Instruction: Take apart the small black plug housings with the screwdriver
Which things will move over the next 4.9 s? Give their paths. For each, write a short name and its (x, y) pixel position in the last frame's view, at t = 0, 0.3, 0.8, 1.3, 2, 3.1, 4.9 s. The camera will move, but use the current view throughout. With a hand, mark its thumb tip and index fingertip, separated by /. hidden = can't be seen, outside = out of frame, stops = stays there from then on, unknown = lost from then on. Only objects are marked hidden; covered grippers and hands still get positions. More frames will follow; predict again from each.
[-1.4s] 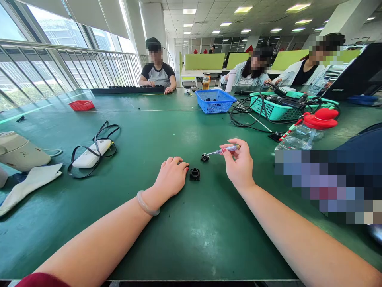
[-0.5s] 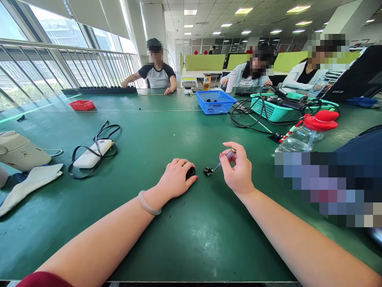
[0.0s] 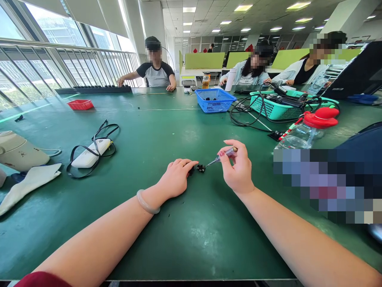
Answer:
clear-handled screwdriver: (221, 156) (215, 157) (211, 159) (220, 155) (215, 158) (213, 159) (212, 160)
square black plug housing: (190, 170) (187, 169) (188, 170) (189, 170) (100, 178) hidden (87, 185)
small round black plug insert: (201, 168) (196, 169) (194, 170) (194, 175) hidden hidden hidden
left hand: (185, 174)/(198, 164) (178, 172)/(194, 162) (187, 174)/(195, 160) (197, 179)/(198, 174) (101, 181)/(105, 180) unknown
right hand: (222, 154)/(224, 144) (215, 156)/(216, 146) (211, 159)/(212, 149) (222, 150)/(225, 141) (217, 153)/(218, 144) (215, 155)/(217, 145) (214, 155)/(215, 146)

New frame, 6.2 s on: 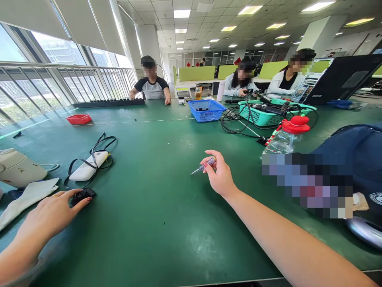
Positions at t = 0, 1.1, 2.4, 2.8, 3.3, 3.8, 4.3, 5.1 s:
square black plug housing: (87, 195) (187, 180) stops
flat black plug cover: (79, 196) (179, 180) stops
left hand: (89, 196)/(80, 193) (189, 185)/(188, 174) (188, 186)/(189, 177) stops

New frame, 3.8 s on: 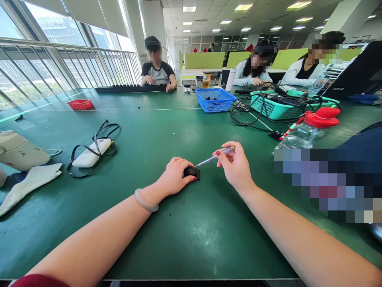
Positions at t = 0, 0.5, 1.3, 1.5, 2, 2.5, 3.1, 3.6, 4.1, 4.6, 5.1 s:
square black plug housing: (192, 173) (192, 174) (192, 172) (192, 174) (192, 173) (192, 174) (192, 173) (192, 173) (192, 173) (191, 173) (196, 180)
left hand: (194, 178)/(194, 170) (194, 178)/(194, 171) (194, 178)/(194, 171) (194, 178)/(194, 171) (194, 178)/(194, 170) (194, 178)/(195, 170) (194, 178)/(195, 170) (194, 178)/(195, 170) (194, 178)/(195, 170) (194, 178)/(195, 170) (195, 185)/(201, 175)

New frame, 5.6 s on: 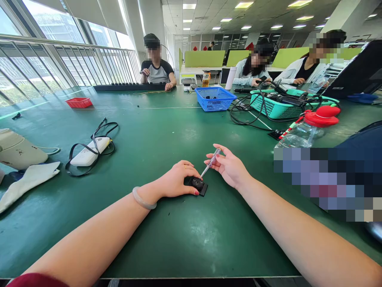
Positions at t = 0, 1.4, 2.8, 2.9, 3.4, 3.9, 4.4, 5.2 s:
clear-handled screwdriver: (210, 163) (211, 161) (212, 162) (213, 160) (215, 155) (208, 161) (218, 157) (210, 164)
square black plug housing: (199, 186) (197, 181) (195, 177) (194, 174) (192, 172) (192, 174) stops
small round black plug insert: (198, 183) (196, 178) (194, 174) (193, 169) (195, 163) (193, 155) stops
flat black plug cover: (192, 182) (189, 178) (188, 175) stops
left hand: (199, 195)/(203, 183) (199, 189)/(200, 178) (198, 184)/(198, 174) (197, 181)/(195, 172) (195, 178)/(193, 169) (196, 181)/(194, 171) (194, 182)/(197, 170) (196, 182)/(198, 168)
right hand: (214, 155)/(214, 145) (215, 150)/(218, 147) (213, 149)/(220, 151) (212, 149)/(221, 152) (220, 145)/(229, 150) (208, 158)/(211, 149) (221, 152)/(223, 141) (213, 160)/(210, 148)

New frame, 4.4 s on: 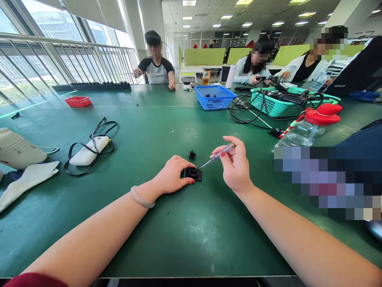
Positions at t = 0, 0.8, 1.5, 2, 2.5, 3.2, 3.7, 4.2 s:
clear-handled screwdriver: (217, 156) (209, 164) (210, 167) (209, 161) (210, 152) (225, 154) (228, 154) (223, 158)
square black plug housing: (193, 174) (193, 174) (193, 175) (196, 171) (194, 175) (194, 174) (197, 173) (139, 183)
small round black plug insert: (192, 155) (192, 155) (192, 155) (192, 155) (192, 156) (203, 169) hidden hidden
flat black plug cover: (185, 173) (186, 173) (185, 175) (186, 171) (183, 164) hidden hidden hidden
left hand: (194, 181)/(196, 170) (195, 182)/(197, 168) (196, 183)/(197, 170) (196, 178)/(199, 165) (181, 164)/(186, 157) (201, 179)/(199, 157) (201, 178)/(204, 171) (144, 184)/(143, 183)
right hand: (220, 152)/(222, 140) (212, 160)/(209, 148) (212, 167)/(209, 154) (210, 162)/(206, 151) (213, 152)/(216, 153) (230, 146)/(232, 143) (235, 145)/(238, 142) (229, 146)/(232, 143)

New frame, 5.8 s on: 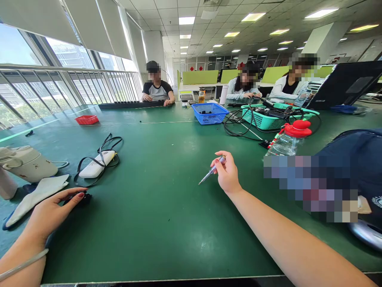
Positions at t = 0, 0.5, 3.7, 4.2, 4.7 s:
square black plug housing: (82, 199) hidden (81, 195) (84, 192) (110, 179)
flat black plug cover: (70, 197) hidden hidden (79, 192) (104, 179)

